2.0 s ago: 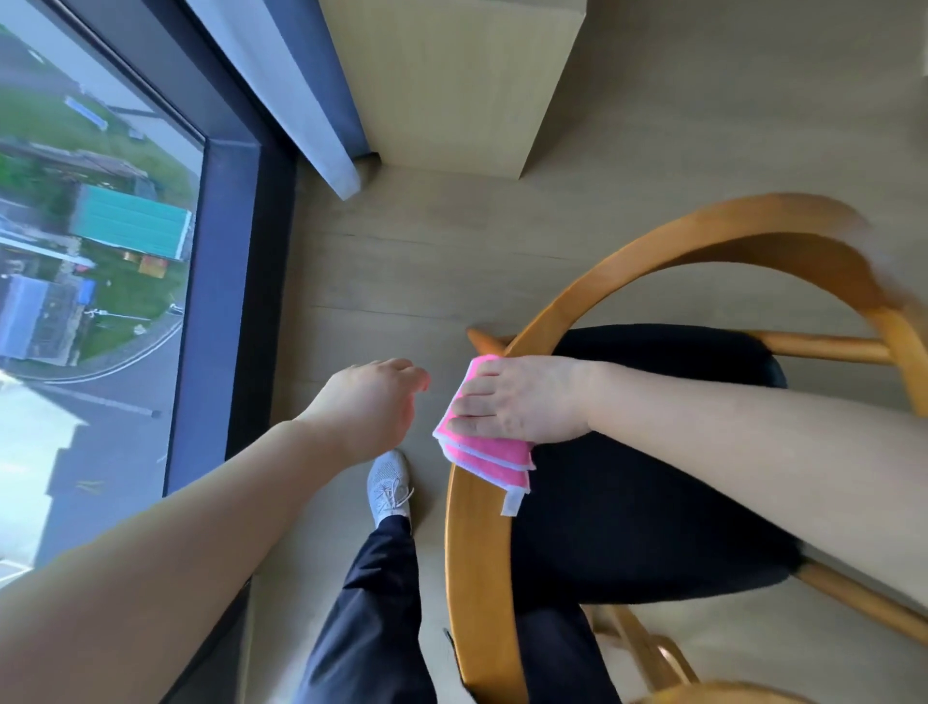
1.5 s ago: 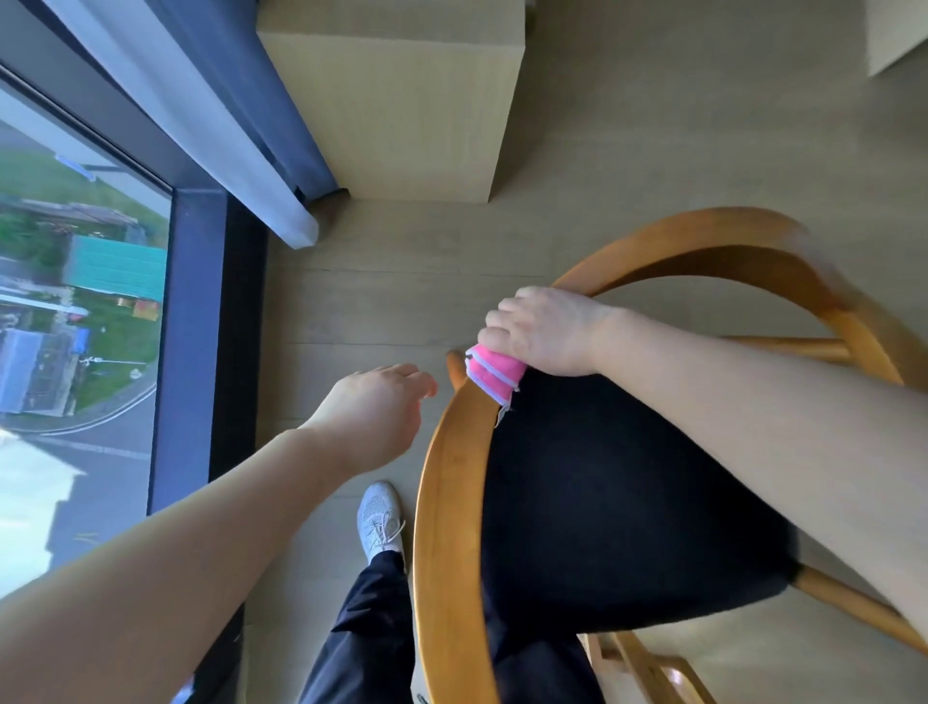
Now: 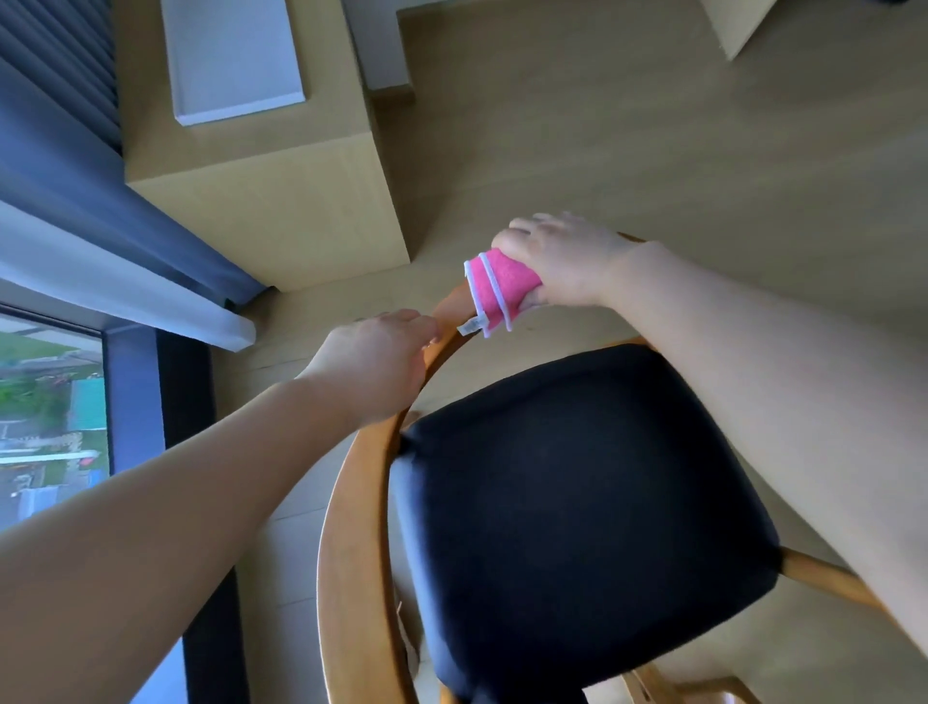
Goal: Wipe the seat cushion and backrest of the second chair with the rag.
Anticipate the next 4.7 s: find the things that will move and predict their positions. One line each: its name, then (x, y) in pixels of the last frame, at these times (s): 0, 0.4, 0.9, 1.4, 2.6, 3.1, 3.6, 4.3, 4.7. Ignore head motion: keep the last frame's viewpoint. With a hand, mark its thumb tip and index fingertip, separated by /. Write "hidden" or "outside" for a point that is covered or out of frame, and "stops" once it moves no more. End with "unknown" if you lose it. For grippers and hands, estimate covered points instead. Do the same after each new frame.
pink rag with white trim: (502, 286) (527, 277) (643, 277) (675, 291) (834, 414) (902, 521) (919, 603) outside outside
left hand: (418, 337)/(441, 325) (444, 314)/(467, 303) (495, 318)/(516, 313) (580, 335)/(600, 331) (707, 443)/(718, 443) (792, 504)/(796, 503) (801, 526)/(801, 525) outside outside
right hand: (515, 313)/(503, 252) (530, 306)/(519, 226) (632, 302)/(665, 248) (672, 308)/(710, 276) (817, 433)/(910, 405) (872, 541)/outside (881, 632)/(911, 631) outside outside

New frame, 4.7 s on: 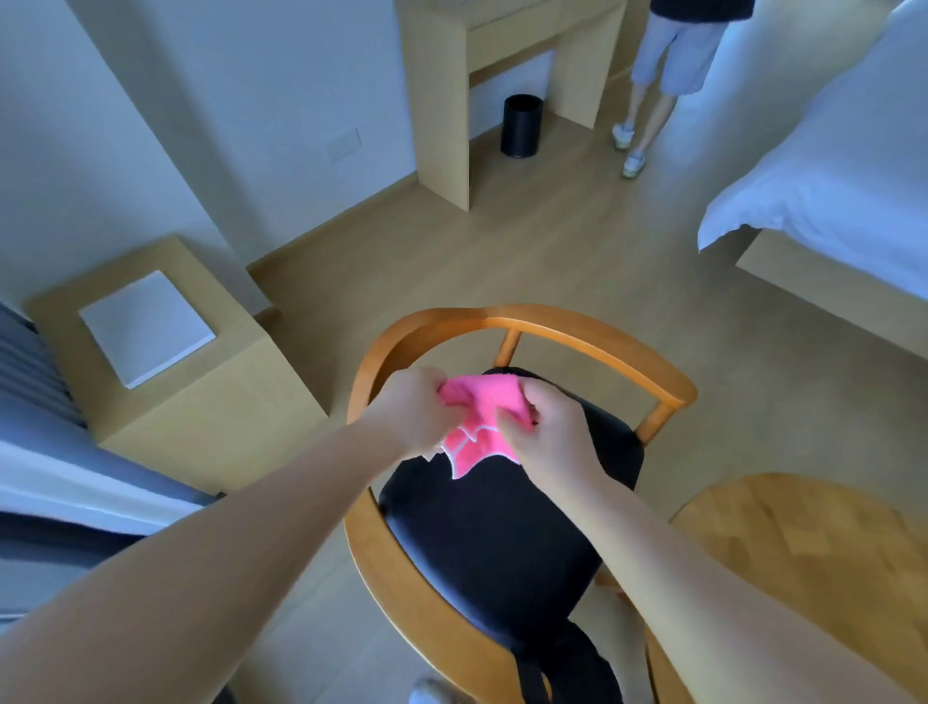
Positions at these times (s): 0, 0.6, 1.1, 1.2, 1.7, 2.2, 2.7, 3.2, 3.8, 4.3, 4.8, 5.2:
pink rag with white trim: (480, 417) (533, 395) (501, 352) (495, 336) (440, 321) (377, 406) (443, 317) (406, 350) (365, 476) (406, 520) (478, 405) (548, 359)
left hand: (463, 407)/(451, 422) (472, 415)/(490, 402) (439, 405)/(453, 390) (422, 408)/(437, 395) (366, 396)/(388, 377) (330, 411)/(353, 387) (358, 399)/(370, 370) (355, 431)/(365, 399) (329, 475)/(343, 438) (352, 480)/(368, 435) (463, 394)/(474, 338) (515, 337)/(540, 329)
right hand: (503, 414)/(508, 426) (526, 394)/(521, 378) (506, 355)/(500, 358) (499, 342)/(494, 344) (414, 329)/(438, 320) (362, 432)/(373, 401) (417, 314)/(449, 315) (378, 368)/(405, 342) (353, 502)/(356, 472) (397, 508)/(402, 500) (483, 402)/(482, 406) (577, 334)/(570, 346)

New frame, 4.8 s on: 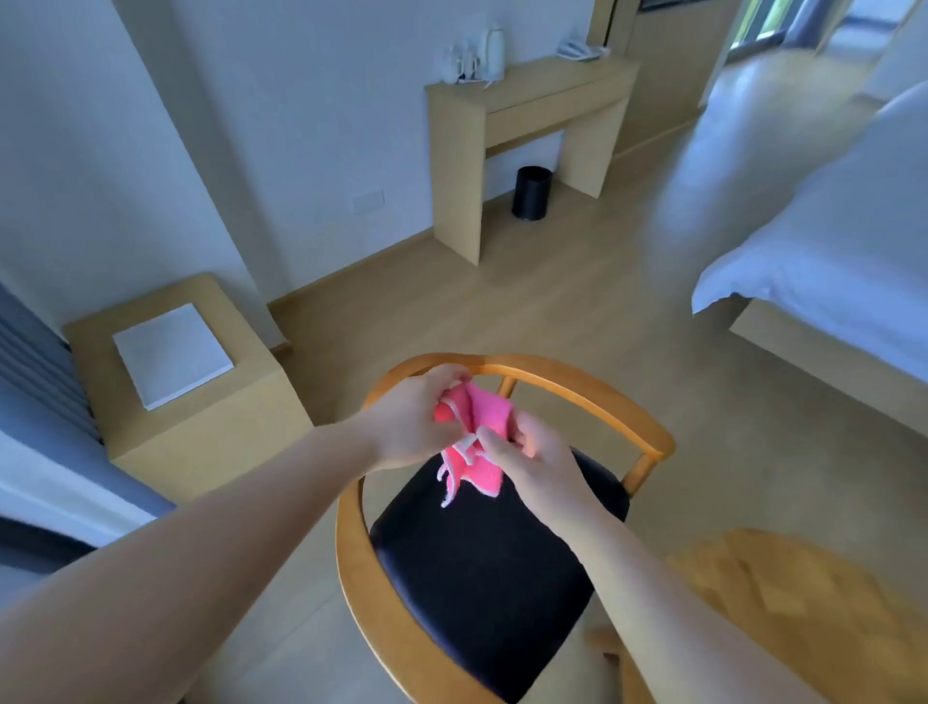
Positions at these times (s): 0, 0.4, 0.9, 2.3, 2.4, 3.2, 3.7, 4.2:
pink rag with white trim: (473, 435) (535, 402) (505, 502) outside outside outside outside outside
left hand: (461, 425)/(474, 379) (509, 381)/(531, 376) (496, 467)/(507, 474) outside outside outside (393, 678)/(409, 693) (394, 666)/(407, 678)
right hand: (477, 432)/(476, 437) (562, 383)/(555, 393) (525, 507)/(535, 493) outside outside outside outside (469, 696)/outside

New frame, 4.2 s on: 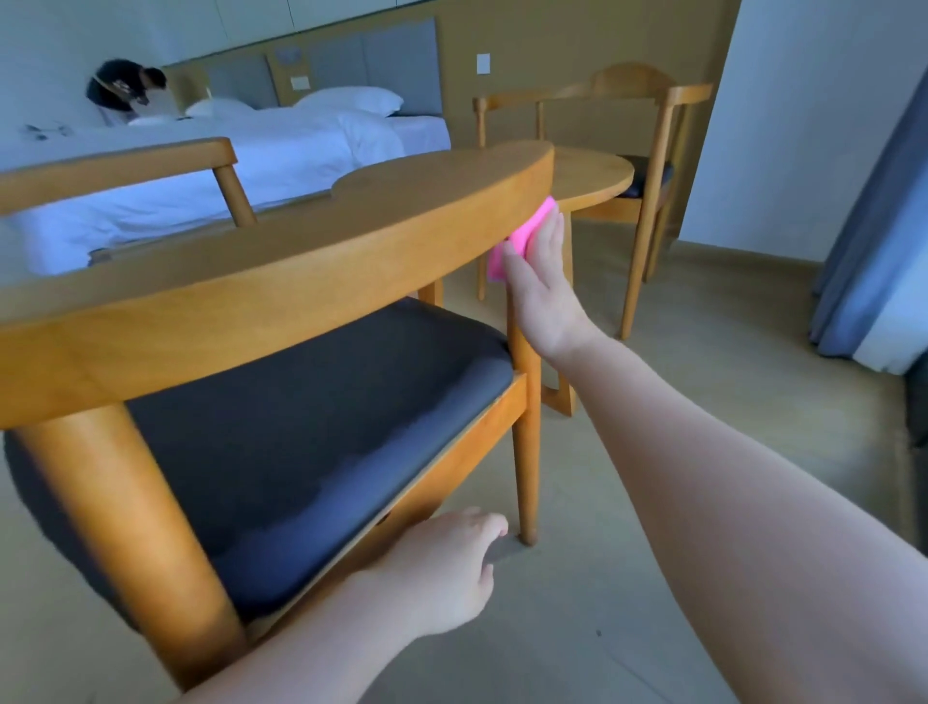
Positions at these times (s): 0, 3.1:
pink rag with white trim: (522, 238) (380, 533)
left hand: (494, 549)/(506, 522) outside
right hand: (497, 234)/(540, 204) (363, 581)/(352, 531)

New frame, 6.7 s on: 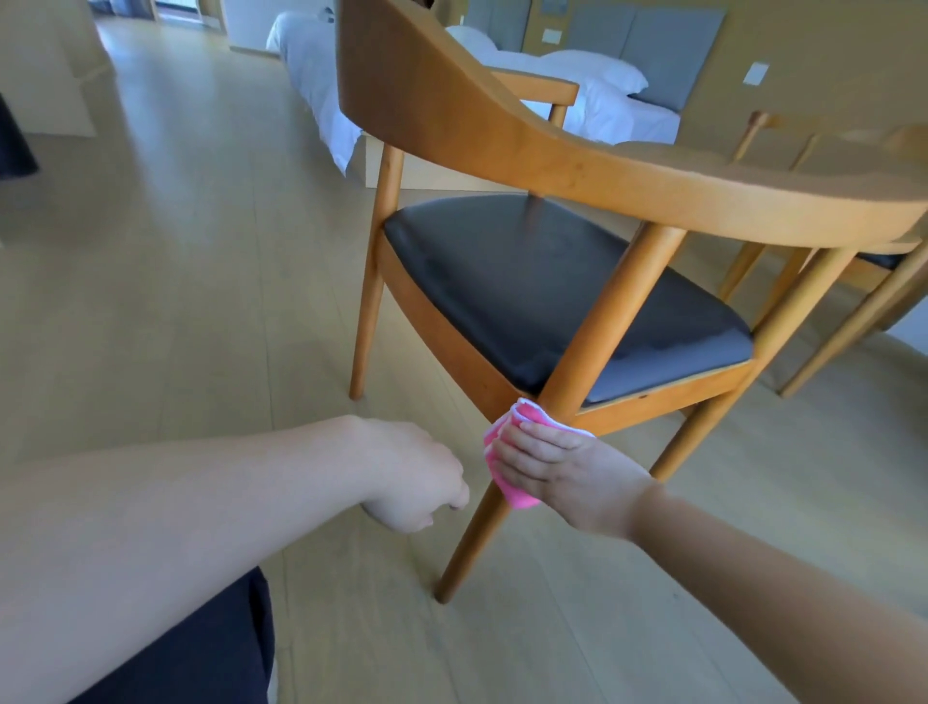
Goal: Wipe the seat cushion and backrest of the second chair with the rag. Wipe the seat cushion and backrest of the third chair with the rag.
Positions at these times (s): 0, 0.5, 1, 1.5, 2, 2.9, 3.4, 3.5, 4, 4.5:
pink rag with white trim: hidden hidden (734, 451) outside hidden outside hidden hidden hidden hidden

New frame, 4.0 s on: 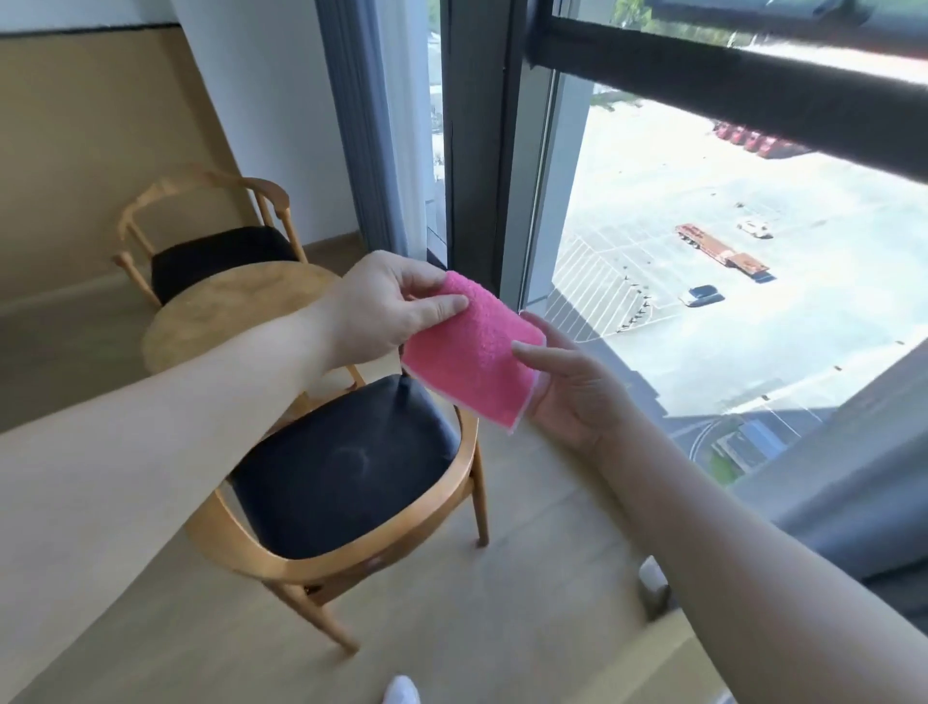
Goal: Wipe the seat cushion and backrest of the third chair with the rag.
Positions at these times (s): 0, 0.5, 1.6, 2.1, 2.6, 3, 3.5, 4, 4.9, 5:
pink rag with white trim: (473, 353) (449, 505) (467, 622) (480, 564) (473, 486) (465, 498) (395, 555) (257, 593) (447, 523) (456, 508)
left hand: (465, 298)/(480, 294) (431, 464)/(442, 465) (416, 647)/(421, 623) (424, 605)/(432, 580) (398, 592)/(408, 569) (394, 595)/(404, 573) (376, 622)/(387, 599) (337, 648)/(347, 624) (392, 623)/(404, 599) (390, 620)/(401, 598)
right hand: (501, 358)/(493, 322) (482, 521)/(483, 503) (473, 617)/(472, 609) (486, 558)/(485, 554) (476, 474)/(465, 478) (454, 516)/(469, 480) (376, 573)/(374, 558) (260, 614)/(228, 601) (433, 537)/(445, 515) (442, 522)/(457, 499)

